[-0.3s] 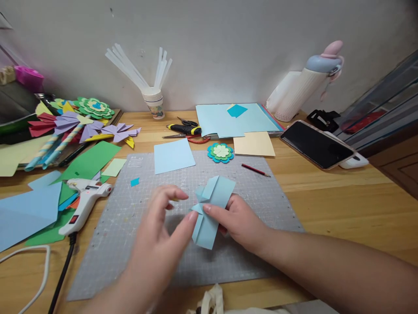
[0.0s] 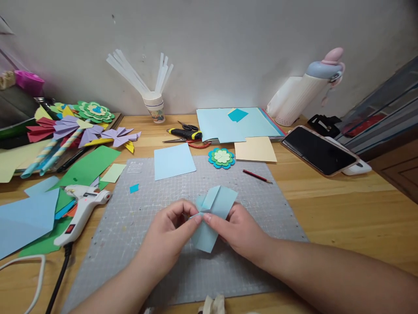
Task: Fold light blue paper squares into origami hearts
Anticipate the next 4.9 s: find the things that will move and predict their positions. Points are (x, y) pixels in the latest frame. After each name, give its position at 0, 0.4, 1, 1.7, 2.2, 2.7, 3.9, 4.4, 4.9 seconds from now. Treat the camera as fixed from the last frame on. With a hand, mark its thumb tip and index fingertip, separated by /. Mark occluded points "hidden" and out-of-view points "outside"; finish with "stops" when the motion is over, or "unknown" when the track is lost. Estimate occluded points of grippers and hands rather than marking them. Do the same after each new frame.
light blue folded origami heart: (214, 219) (210, 224) (217, 219) (221, 215) (220, 219) (222, 220) (221, 222) (219, 219) (219, 216)
left hand: (205, 214)/(197, 223) (201, 216)/(193, 228) (199, 213)/(202, 220) (205, 221)/(205, 216) (205, 221)/(203, 221) (205, 219)/(202, 230) (206, 222)/(197, 233) (204, 222)/(196, 232) (200, 220)/(197, 236)
right hand: (202, 215)/(205, 224) (198, 224)/(194, 227) (204, 211)/(207, 212) (206, 207)/(211, 209) (205, 214)/(208, 217) (205, 216)/(207, 216) (205, 220)/(209, 225) stops

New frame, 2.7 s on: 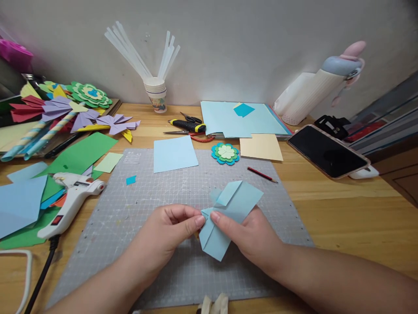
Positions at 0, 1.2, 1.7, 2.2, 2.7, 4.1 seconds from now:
right hand: (209, 214)/(211, 214) (209, 218)/(213, 223) (206, 223)/(210, 227) (206, 221)/(211, 224) (205, 222)/(209, 228) (206, 222)/(207, 225)

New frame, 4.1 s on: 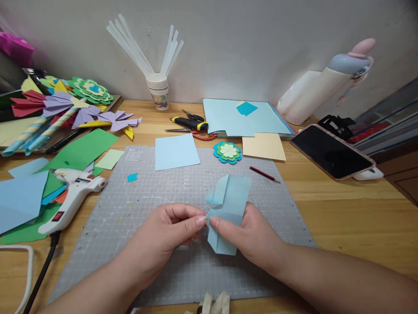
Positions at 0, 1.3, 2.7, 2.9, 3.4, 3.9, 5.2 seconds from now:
left hand: (210, 218)/(208, 224) (209, 213)/(205, 226) (206, 211)/(204, 230) (206, 213)/(203, 231) (211, 221)/(206, 224) (209, 222)/(203, 230) (205, 222)/(201, 228)
right hand: (208, 221)/(208, 224) (210, 224)/(208, 229) (207, 221)/(207, 225) (209, 221)/(209, 223) (209, 223)/(212, 228) (208, 226)/(210, 232) (207, 224)/(206, 226)

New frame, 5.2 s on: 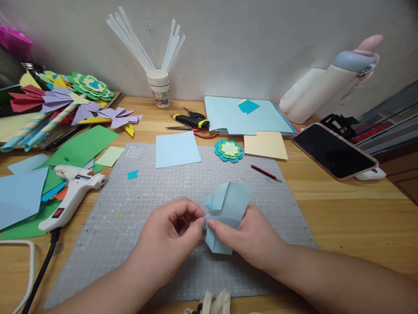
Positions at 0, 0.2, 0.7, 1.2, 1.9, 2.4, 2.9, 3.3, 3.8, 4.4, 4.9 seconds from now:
light blue folded origami heart: (227, 216) (227, 217) (227, 218) (229, 215) (228, 214) (227, 218) (224, 229) (224, 224) (225, 218) (226, 230) (225, 232)
left hand: (206, 220)/(203, 226) (203, 222)/(202, 227) (203, 219)/(204, 226) (212, 217)/(207, 223) (212, 215)/(208, 224) (212, 215)/(203, 228) (211, 226)/(198, 241) (210, 224)/(199, 244) (213, 222)/(201, 240) (211, 220)/(203, 226) (206, 210)/(205, 220)
right hand: (208, 222)/(207, 224) (208, 224)/(207, 226) (209, 223)/(207, 226) (210, 218)/(210, 221) (209, 222)/(209, 227) (209, 226)/(208, 228) (210, 235)/(212, 232) (209, 231)/(211, 233) (210, 221)/(211, 227) (209, 221)/(214, 225) (207, 219)/(213, 225)

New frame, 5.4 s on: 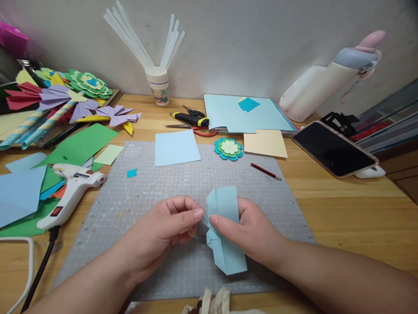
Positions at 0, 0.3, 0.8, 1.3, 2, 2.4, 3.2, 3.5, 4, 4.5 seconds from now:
left hand: (207, 210)/(201, 220) (210, 217)/(204, 221) (209, 214)/(202, 223) (211, 219)/(201, 227) (212, 221)/(201, 226) (210, 221)/(197, 225) (210, 221)/(199, 226) (209, 220)/(200, 229) (204, 210)/(201, 222) (208, 222)/(203, 229)
right hand: (207, 221)/(213, 225) (207, 224)/(213, 228) (206, 221)/(214, 229) (205, 223)/(215, 231) (206, 221)/(214, 230) (203, 229)/(212, 232) (205, 225)/(212, 228) (206, 222)/(216, 231) (208, 218)/(218, 226) (208, 223)/(218, 230)

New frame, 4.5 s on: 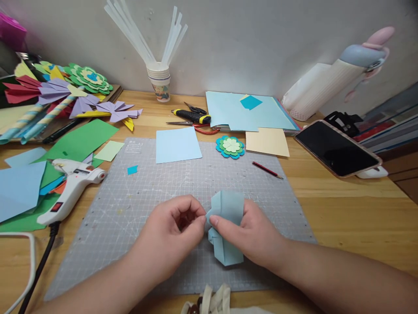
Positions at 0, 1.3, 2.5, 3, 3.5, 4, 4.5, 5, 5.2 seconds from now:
light blue folded origami heart: (226, 227) (227, 228) (225, 230) (225, 230) (222, 234) (224, 239) (227, 230) stops
left hand: (209, 220)/(204, 226) (211, 211)/(209, 219) (212, 210)/(207, 221) (212, 209)/(205, 224) (210, 212)/(203, 227) (207, 221)/(199, 236) (209, 215)/(203, 235) (211, 215)/(201, 227) (211, 216)/(202, 225)
right hand: (208, 221)/(219, 228) (212, 215)/(221, 223) (210, 217)/(214, 229) (210, 215)/(212, 229) (209, 218)/(217, 229) (208, 226)/(212, 231) (207, 223)/(218, 232) (205, 232)/(214, 231) (204, 232)/(212, 231)

